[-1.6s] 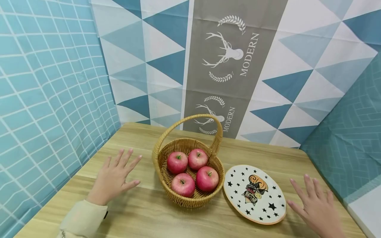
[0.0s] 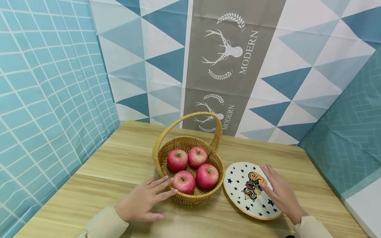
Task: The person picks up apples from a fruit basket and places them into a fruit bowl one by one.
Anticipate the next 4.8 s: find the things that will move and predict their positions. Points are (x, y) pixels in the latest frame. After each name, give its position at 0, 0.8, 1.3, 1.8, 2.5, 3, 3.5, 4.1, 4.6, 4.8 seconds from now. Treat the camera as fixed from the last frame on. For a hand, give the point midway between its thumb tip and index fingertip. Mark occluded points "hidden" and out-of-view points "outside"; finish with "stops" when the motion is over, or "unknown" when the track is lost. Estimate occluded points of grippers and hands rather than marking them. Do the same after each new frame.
right hand: (257, 175) (234, 169) (219, 164) (206, 167) (203, 168) (200, 172) (198, 177) stops

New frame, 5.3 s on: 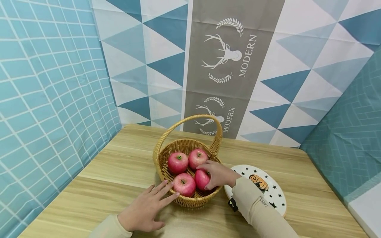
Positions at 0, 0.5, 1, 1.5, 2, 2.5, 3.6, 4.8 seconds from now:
red apple: (205, 178) (205, 176) (204, 173) (207, 171) (212, 170) (217, 168) (235, 167) (268, 180)
right hand: (199, 180) (199, 177) (198, 174) (201, 171) (205, 169) (211, 168) (230, 168) (263, 181)

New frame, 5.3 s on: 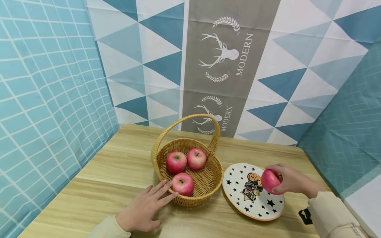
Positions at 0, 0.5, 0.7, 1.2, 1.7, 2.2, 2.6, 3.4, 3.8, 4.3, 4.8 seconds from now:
red apple: (271, 180) (272, 183) (269, 182) (267, 182) (268, 183) stops
right hand: (267, 183) (267, 185) (264, 183) (262, 184) (262, 185) (262, 186) (261, 186) (258, 186) (257, 182) (255, 173) (248, 172)

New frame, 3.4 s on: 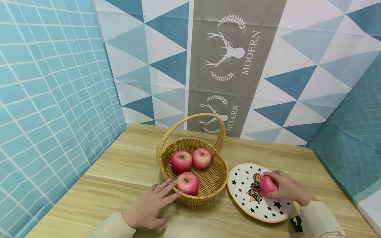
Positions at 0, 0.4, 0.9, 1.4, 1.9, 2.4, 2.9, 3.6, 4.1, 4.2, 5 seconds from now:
right hand: (264, 187) (263, 182) (261, 174) (253, 173) (246, 173) (235, 169) (232, 163) (221, 163) (211, 165) (209, 166) (189, 173)

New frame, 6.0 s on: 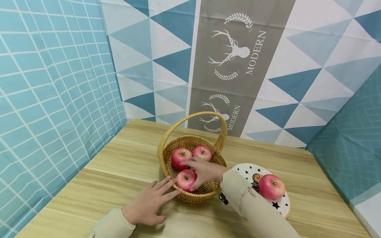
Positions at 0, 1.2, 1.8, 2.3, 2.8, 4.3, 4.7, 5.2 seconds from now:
red apple: (187, 181) (186, 181) (186, 181) (187, 179) (192, 175) (233, 162) (241, 164) (241, 166)
right hand: (182, 179) (181, 184) (181, 185) (183, 181) (188, 176) (228, 164) (236, 165) (237, 166)

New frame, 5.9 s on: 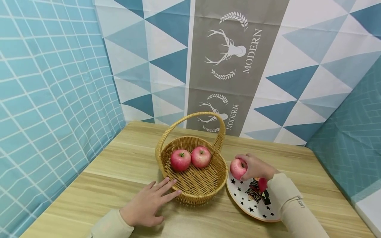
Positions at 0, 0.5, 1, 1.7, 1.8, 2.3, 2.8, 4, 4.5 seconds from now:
right hand: (237, 170) (236, 173) (236, 175) (237, 174) (237, 173) (233, 161) (223, 153) (200, 151) (196, 142)

